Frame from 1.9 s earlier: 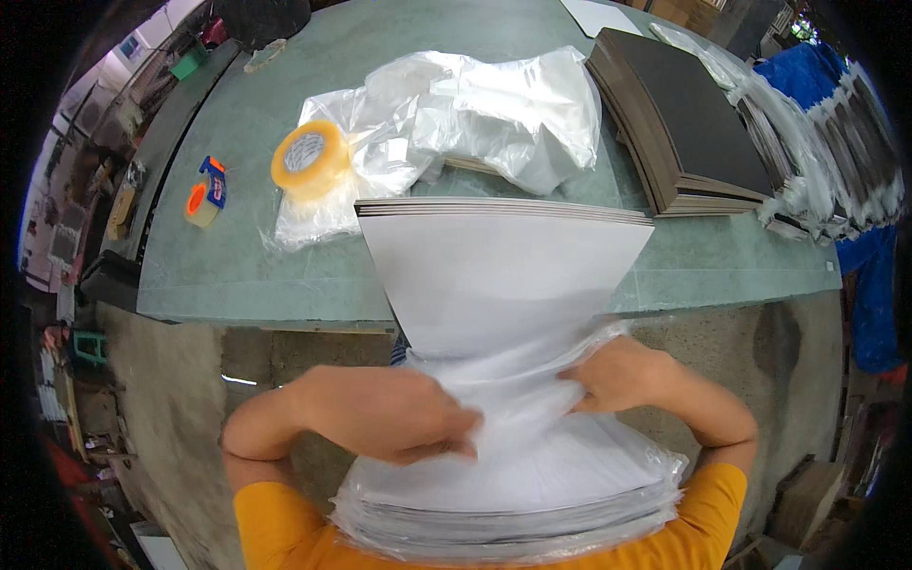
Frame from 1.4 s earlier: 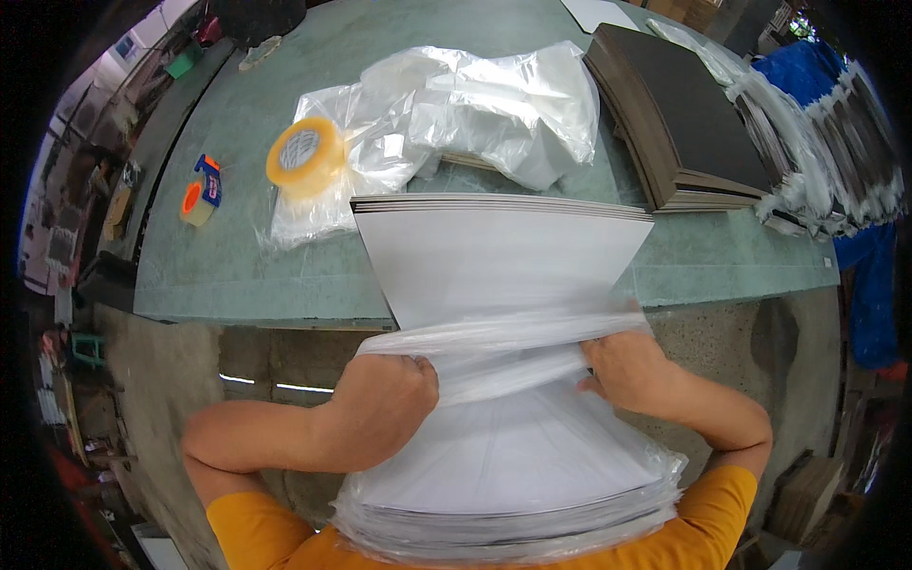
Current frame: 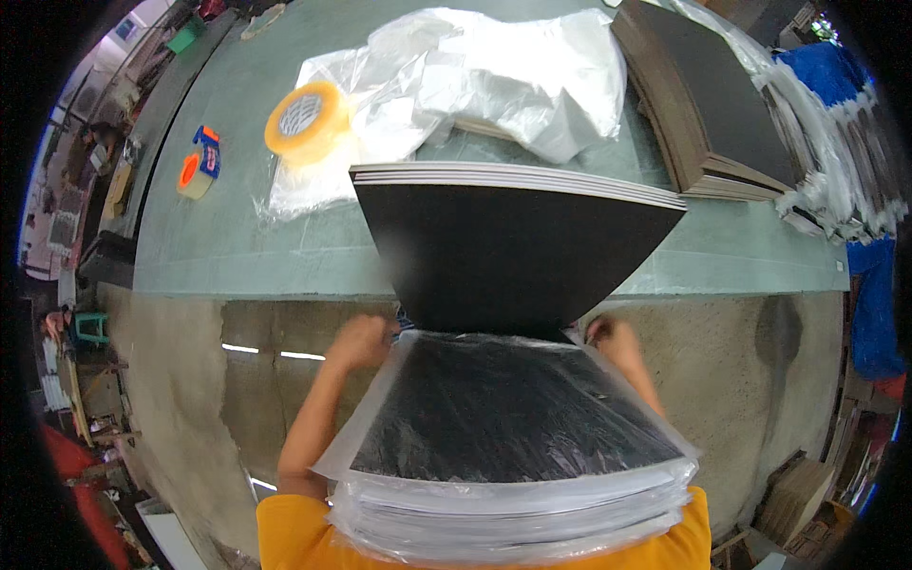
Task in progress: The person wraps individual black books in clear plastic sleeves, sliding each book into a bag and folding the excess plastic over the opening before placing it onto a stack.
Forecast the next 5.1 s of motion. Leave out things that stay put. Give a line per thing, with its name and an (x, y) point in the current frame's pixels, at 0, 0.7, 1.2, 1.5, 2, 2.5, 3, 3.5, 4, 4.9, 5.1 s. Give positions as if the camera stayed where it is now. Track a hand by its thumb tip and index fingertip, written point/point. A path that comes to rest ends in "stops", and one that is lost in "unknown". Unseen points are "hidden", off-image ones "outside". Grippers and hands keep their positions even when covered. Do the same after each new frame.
bunch of clear plastic sleeves: hidden hidden (456, 81) (436, 93) (310, 2) (492, 311) (480, 282) (511, 294) (363, 324) (411, 335) (485, 358)
clear plastic sleeve: hidden hidden hidden hidden hidden hidden hidden hidden (525, 322) (603, 321) (571, 298)
left hand: (386, 336)/(390, 329) (330, 239)/(336, 237) (503, 82)/(504, 75) (490, 45)/(488, 45) (360, 9)/outside (425, 285)/(439, 287) (373, 239)/(368, 228) (516, 313)/(526, 275) (265, 295)/(263, 285) (551, 395)/(539, 364) (517, 307)/(514, 320)
right hand: (596, 328)/(595, 332) (589, 344)/(575, 332) (560, 458)/(500, 426) (555, 445)/(497, 416) (520, 378)/(495, 359) (577, 314)/(538, 268) (556, 294)/(556, 300) (549, 283)/(538, 284) (596, 319)/(591, 316) (601, 363)/(605, 296) (585, 319)/(579, 332)

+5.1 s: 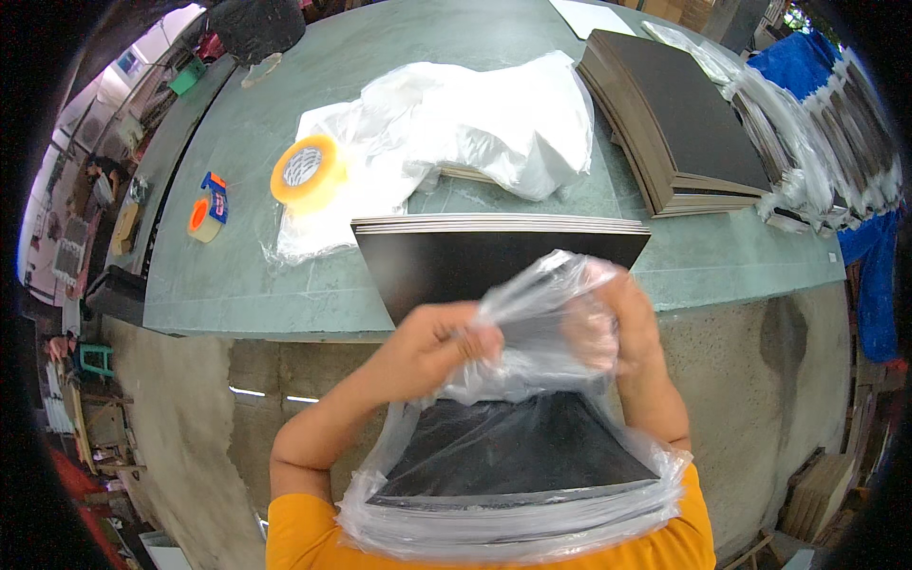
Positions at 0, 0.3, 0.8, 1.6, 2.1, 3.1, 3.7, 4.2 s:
black and white board: (484, 271) (484, 271) (484, 271) (497, 353) (507, 434) (507, 445) stops
bunch of clear plastic sleeves: (470, 378) (484, 456) (377, 350) (347, 391) (355, 379) (361, 375) (496, 301) (493, 335)
clear plastic sleeve: (542, 321) (563, 387) (542, 340) (498, 363) (507, 430) (505, 453) (515, 452) (515, 452)
left hand: (494, 332)/(495, 344) (455, 390)/(471, 379) (409, 399)/(401, 397) (359, 349)/(375, 331) (414, 398)/(414, 385) (484, 413)/(485, 407) (492, 327)/(470, 238) (445, 318)/(435, 265)
right hand: (556, 339)/(554, 351) (581, 406)/(565, 439) (642, 300)/(649, 288) (638, 340)/(631, 331) (621, 411)/(617, 398) (535, 435)/(510, 412) (521, 362)/(508, 302) (552, 349)/(556, 350)

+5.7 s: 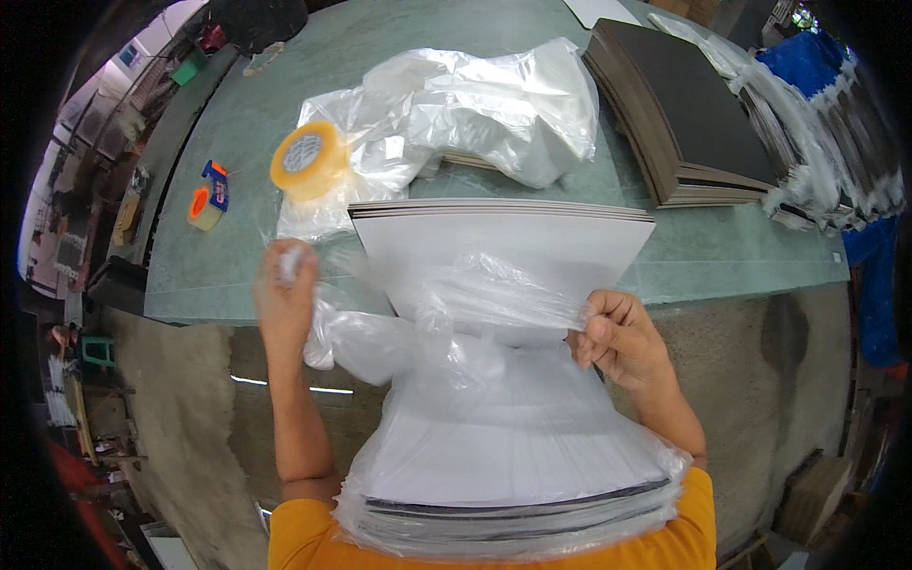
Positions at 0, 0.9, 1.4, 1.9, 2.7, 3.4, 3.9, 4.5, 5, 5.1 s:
black and white board: (499, 256) (499, 256) (499, 256) (491, 298) (502, 422) (503, 439) stops
bunch of clear plastic sleeves: (378, 342) (376, 370) (372, 384) (373, 351) (359, 385) (418, 336) (493, 338) (495, 347) (403, 342) (444, 341)
clear plastic sleeve: (484, 302) (505, 373) (535, 293) (494, 298) (502, 424) (503, 443) stops
clear plastic sleeve: hidden hidden hidden hidden hidden hidden hidden hidden (540, 356) (521, 347)
left hand: (328, 260)/(319, 261) (406, 404)/(427, 386) (391, 344)/(380, 338) (344, 297)/(360, 247) (398, 357)/(397, 345) (515, 317)/(529, 261) (458, 317)/(456, 254) (503, 342)/(517, 312) (275, 303)/(271, 296) (370, 307)/(363, 299)
right hand: (591, 326)/(586, 333) (586, 396)/(581, 419) (663, 274)/(667, 256) (673, 306)/(667, 267) (600, 348)/(597, 347) (495, 360)/(496, 342) (555, 356)/(542, 340) (556, 312)/(550, 310) (619, 327)/(609, 323) (570, 334)/(563, 335)

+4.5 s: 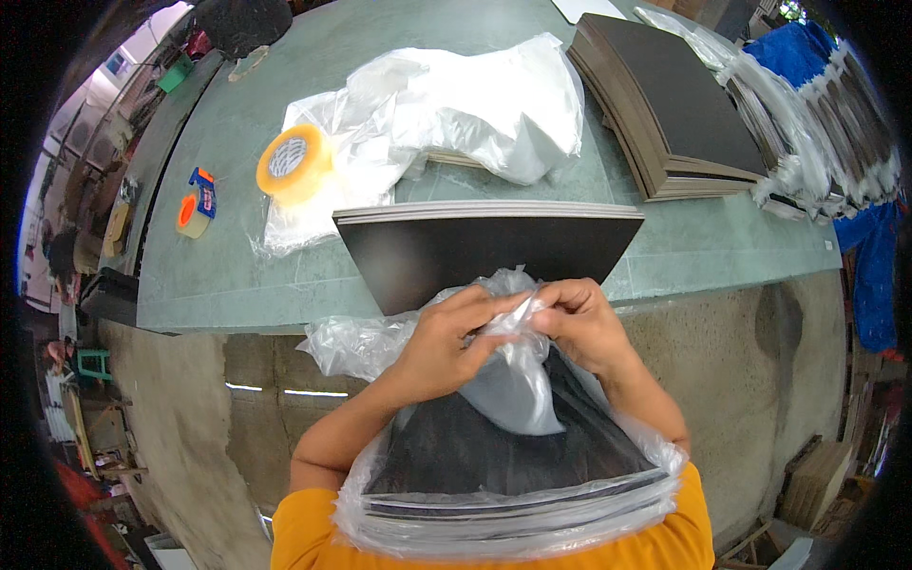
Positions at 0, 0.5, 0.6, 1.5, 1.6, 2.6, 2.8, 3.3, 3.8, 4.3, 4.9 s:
black and white board: (487, 254) (487, 254) (487, 254) (487, 254) (487, 254) (487, 254) (487, 254) (466, 279) (512, 350) (496, 392) (496, 446)
bunch of clear plastic sleeves: (484, 349) (391, 347) (433, 346) (370, 354) (316, 333) (348, 322) (343, 326) (369, 349) (349, 385) (335, 358) (378, 352)
clear plastic sleeve: hidden (531, 357) (510, 350) (461, 286) (459, 302) (518, 344) (501, 343) (467, 268) (505, 358) (486, 396) (497, 450)
left hand: (492, 344)/(506, 314) (263, 312)/(259, 305) (357, 314)/(349, 306) (319, 265)/(311, 269) (429, 337)/(410, 314) (419, 407)/(414, 390) (399, 396)/(390, 385) (324, 264)/(334, 209) (385, 360)/(400, 351) (422, 366)/(427, 347) (535, 339)/(539, 281)
right hand: (545, 312)/(540, 310) (610, 325)/(600, 321) (560, 335)/(553, 335) (588, 329)/(585, 339) (550, 369)/(557, 352) (583, 377)/(590, 353) (616, 330)/(613, 313) (655, 277)/(639, 211) (616, 327)/(616, 325) (611, 350)/(602, 345) (497, 360)/(488, 328)

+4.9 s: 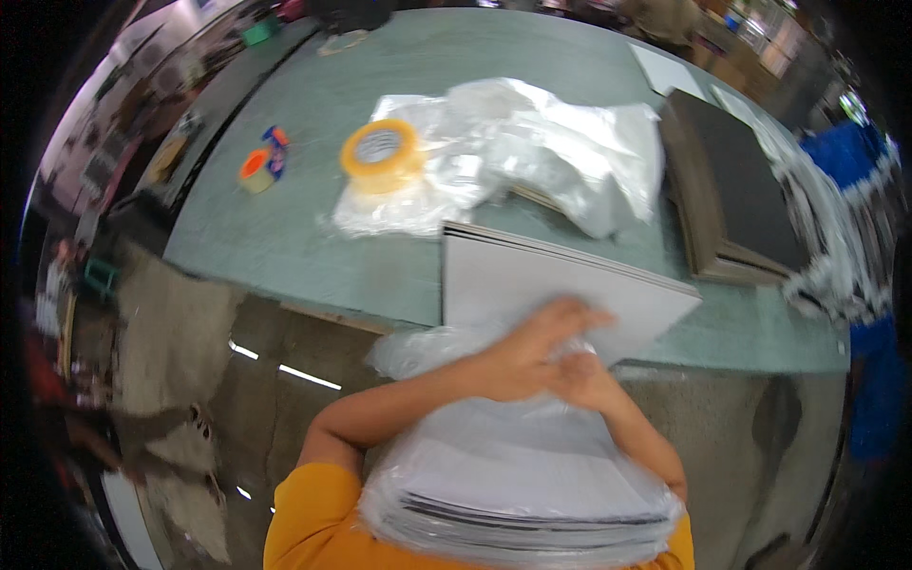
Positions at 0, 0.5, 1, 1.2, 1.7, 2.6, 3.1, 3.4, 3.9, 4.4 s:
black and white board: (549, 285) (549, 285) (549, 285) (549, 285) (549, 285) (549, 285) (549, 285) (549, 285) (550, 323) (550, 391)
bunch of clear plastic sleeves: (435, 353) (533, 373) (531, 371) (418, 342) (448, 375) (444, 405) (388, 317) (411, 326) (422, 346) (379, 392)
clear plastic sleeve: hidden hidden hidden (543, 384) (532, 355) (597, 405) (548, 382) (521, 309) (552, 325) (546, 398)
left hand: (584, 375)/(598, 325) (535, 347)/(550, 297) (472, 341)/(485, 331) (347, 291)/(353, 287) (456, 322)/(448, 322) (560, 402)/(550, 387) (464, 387)/(459, 383) (423, 259)/(423, 233) (435, 297)/(457, 261) (417, 363)/(430, 352)
right hand: (537, 388)/(533, 358) (568, 384)/(558, 371) (626, 334)/(607, 343) (627, 374)/(620, 377) (605, 353)/(597, 388) (661, 407)/(624, 374) (634, 415)/(644, 400) (690, 347)/(693, 327) (703, 353)/(714, 335) (639, 403)/(634, 392)

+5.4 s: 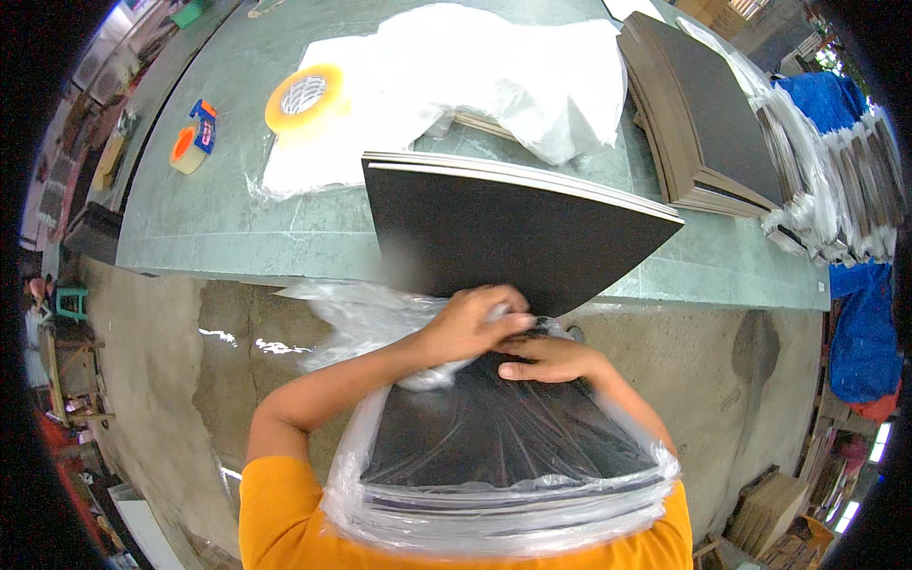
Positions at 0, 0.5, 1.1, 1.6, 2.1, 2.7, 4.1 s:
black and white board: (506, 235) (506, 235) (506, 235) (506, 235) (506, 235) (506, 235) (515, 272)
bunch of clear plastic sleeves: (370, 325) (483, 344) (448, 344) (415, 333) (340, 308) (443, 355) (262, 294)
clear plastic sleeve: (506, 427) (508, 458) stops
clear plastic sleeve: hidden hidden (523, 361) (522, 349) (484, 260) (535, 337) (515, 276)
left hand: (527, 322)/(524, 313) (521, 310)/(530, 230) (368, 269)/(360, 251) (393, 242)/(390, 252) (304, 199)/(297, 211) (507, 307)/(512, 319) (338, 245)/(367, 195)
right hand: (505, 372)/(499, 348) (561, 349)/(553, 326) (599, 327)/(595, 324) (600, 324)/(585, 323) (642, 321)/(624, 333) (574, 370)/(549, 373) (685, 297)/(689, 266)

